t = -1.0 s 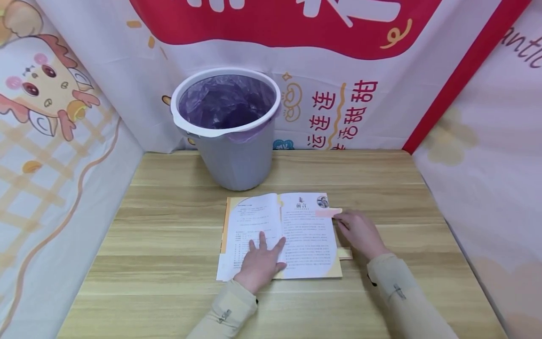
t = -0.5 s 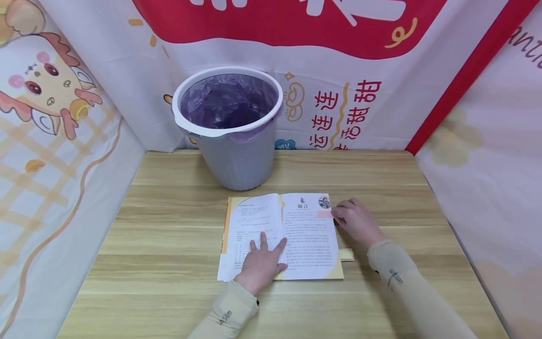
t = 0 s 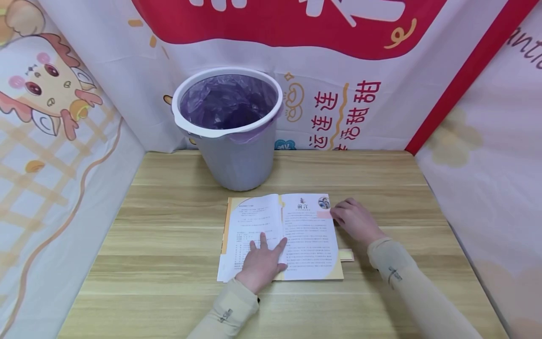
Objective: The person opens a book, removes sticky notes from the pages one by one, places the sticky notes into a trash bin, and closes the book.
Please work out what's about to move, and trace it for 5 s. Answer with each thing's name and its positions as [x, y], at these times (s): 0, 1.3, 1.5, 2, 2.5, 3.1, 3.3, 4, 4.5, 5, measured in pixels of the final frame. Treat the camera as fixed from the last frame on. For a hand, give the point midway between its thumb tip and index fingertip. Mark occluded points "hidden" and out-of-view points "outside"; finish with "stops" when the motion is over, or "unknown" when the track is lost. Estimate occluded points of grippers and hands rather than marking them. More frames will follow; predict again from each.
pink sticky note strip: [329, 214] [329, 213] [329, 212] [330, 210] [332, 201] [340, 165] [341, 137] [287, 82] [248, 94] [240, 126]
right hand: [328, 215] [330, 210] [333, 209] [336, 206] [337, 197] [346, 166] [345, 142] [296, 85] [257, 96] [248, 104]

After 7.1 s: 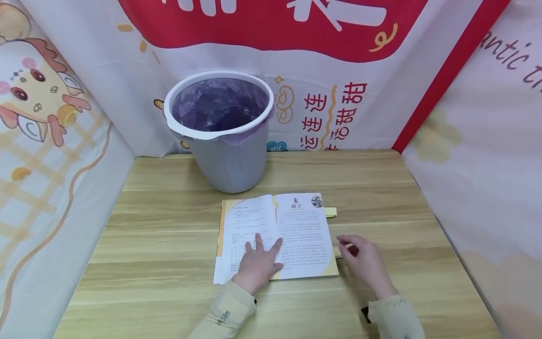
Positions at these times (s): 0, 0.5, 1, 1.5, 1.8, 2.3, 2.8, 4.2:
right hand: [333, 242] [332, 251] [327, 256] [324, 258] [325, 257] [326, 243] [310, 243] [254, 262]

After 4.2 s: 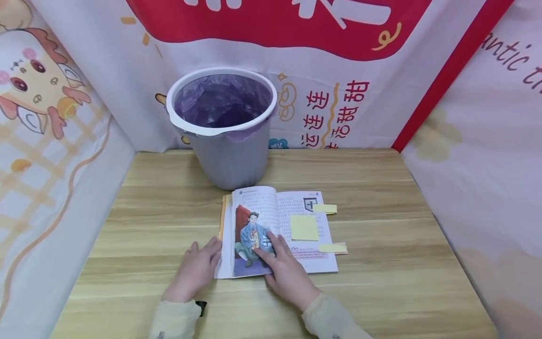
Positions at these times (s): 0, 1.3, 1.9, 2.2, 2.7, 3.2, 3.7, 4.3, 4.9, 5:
left hand: [217, 247] [253, 244] [273, 243] [279, 250] [281, 251] stops
right hand: [257, 259] [254, 263] [294, 240] [301, 237] [297, 238] [297, 236] [299, 232] [301, 232] [304, 230] [305, 229]

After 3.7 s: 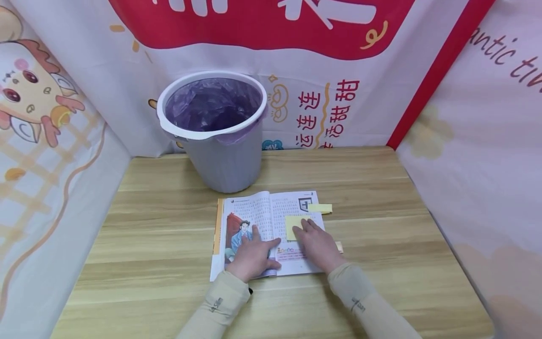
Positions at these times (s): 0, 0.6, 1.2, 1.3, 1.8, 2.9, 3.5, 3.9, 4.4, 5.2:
square yellow sticky note: [298, 227] [299, 225] [300, 222] [300, 221] [301, 218] [306, 208] [310, 202] [317, 199] [329, 183] [329, 124]
right hand: [294, 232] [296, 232] [299, 230] [299, 229] [302, 221] [311, 209] [318, 204] [323, 200] [334, 186] [336, 126]

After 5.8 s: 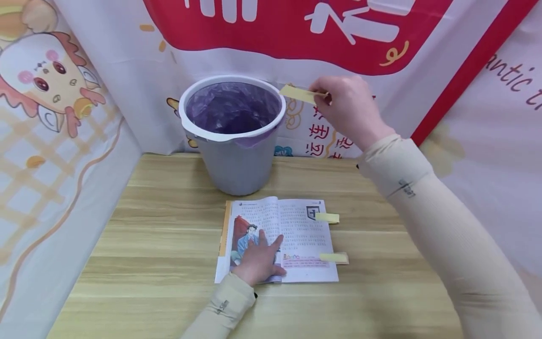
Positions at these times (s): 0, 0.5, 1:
square yellow sticky note: [301, 94] [258, 99] hidden
right hand: [306, 96] [263, 99] unknown

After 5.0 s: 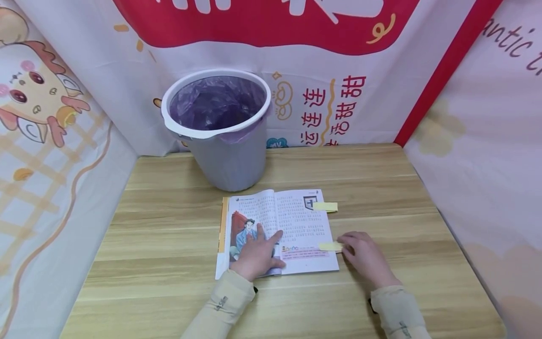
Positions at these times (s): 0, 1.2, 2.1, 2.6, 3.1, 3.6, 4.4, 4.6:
yellow sticky note strip: [332, 247] [331, 245] [330, 243] [332, 236] [337, 219] [335, 189] [308, 99] [292, 79]
right hand: [336, 245] [333, 245] [332, 243] [337, 238] [343, 225] [341, 195] [319, 106] [304, 84]

